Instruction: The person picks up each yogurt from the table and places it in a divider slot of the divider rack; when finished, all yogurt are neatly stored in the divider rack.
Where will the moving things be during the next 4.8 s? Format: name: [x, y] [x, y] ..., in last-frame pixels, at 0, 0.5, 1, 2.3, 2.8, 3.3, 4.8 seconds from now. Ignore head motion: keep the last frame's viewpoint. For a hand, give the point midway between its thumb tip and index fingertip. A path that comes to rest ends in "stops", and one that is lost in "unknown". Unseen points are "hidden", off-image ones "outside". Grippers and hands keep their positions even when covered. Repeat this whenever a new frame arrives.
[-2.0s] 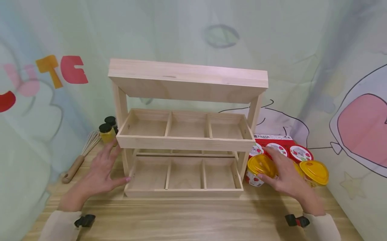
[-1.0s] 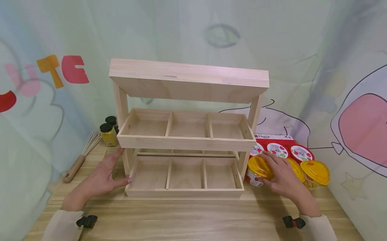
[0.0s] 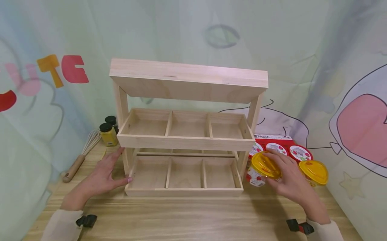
white yogurt cup with yellow lid: [262, 167] [260, 171] [252, 173] [225, 174] [215, 172] [206, 171] [170, 169]
right hand: [255, 167] [251, 169] [243, 170] [217, 170] [208, 169] [199, 167] [164, 166]

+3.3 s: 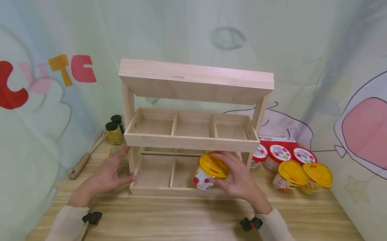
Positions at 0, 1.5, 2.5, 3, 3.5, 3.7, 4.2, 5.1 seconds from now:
white yogurt cup with yellow lid: [210, 171] [175, 168] [161, 168] [153, 171] stops
right hand: [203, 166] [169, 165] [154, 166] [146, 171] [145, 173] [150, 172] [167, 172] [197, 170]

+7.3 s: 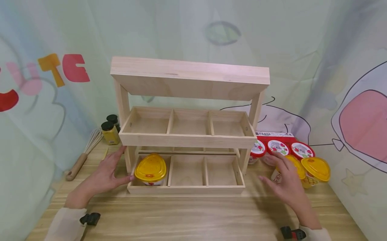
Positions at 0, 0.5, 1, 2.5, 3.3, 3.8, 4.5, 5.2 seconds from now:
white yogurt cup with yellow lid: [289, 171] [289, 171] [287, 171] [278, 170] [261, 169] [245, 169] [228, 168] [217, 168]
right hand: [254, 167] [267, 166] [271, 167] [264, 168] [248, 169] [232, 170] [216, 169] [205, 170]

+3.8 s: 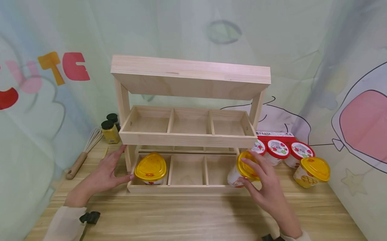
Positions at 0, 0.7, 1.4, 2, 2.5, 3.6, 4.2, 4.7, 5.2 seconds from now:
white yogurt cup with yellow lid: [245, 169] [228, 167] [218, 167] [209, 166] [200, 167] [188, 168] stops
right hand: [233, 170] [216, 168] [206, 169] [197, 168] [187, 168] [173, 171] [187, 170] [208, 168] [228, 167]

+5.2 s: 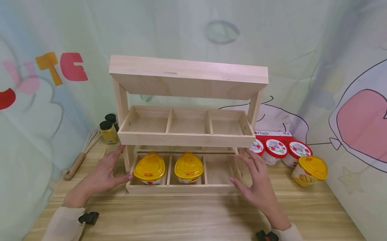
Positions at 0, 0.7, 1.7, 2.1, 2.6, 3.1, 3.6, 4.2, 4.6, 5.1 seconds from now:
yellow yogurt cup with yellow lid: [310, 171] [310, 171] [310, 171] [310, 171] [309, 170] [308, 171] [307, 171] [308, 170] [303, 166] [290, 164]
right hand: [226, 167] [260, 158] [287, 156] [295, 157] [302, 159] [298, 164] [298, 164] [299, 164] [292, 161] [276, 162]

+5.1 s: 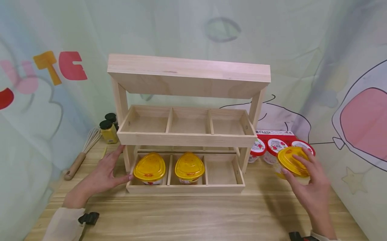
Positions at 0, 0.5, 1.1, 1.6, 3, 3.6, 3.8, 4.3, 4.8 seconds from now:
yellow yogurt cup with yellow lid: [292, 164] [277, 164] [254, 167] [240, 167] [227, 169] stops
right hand: [278, 162] [264, 166] [243, 170] [228, 171] [219, 172] [231, 170] [235, 168] [243, 161] [247, 154]

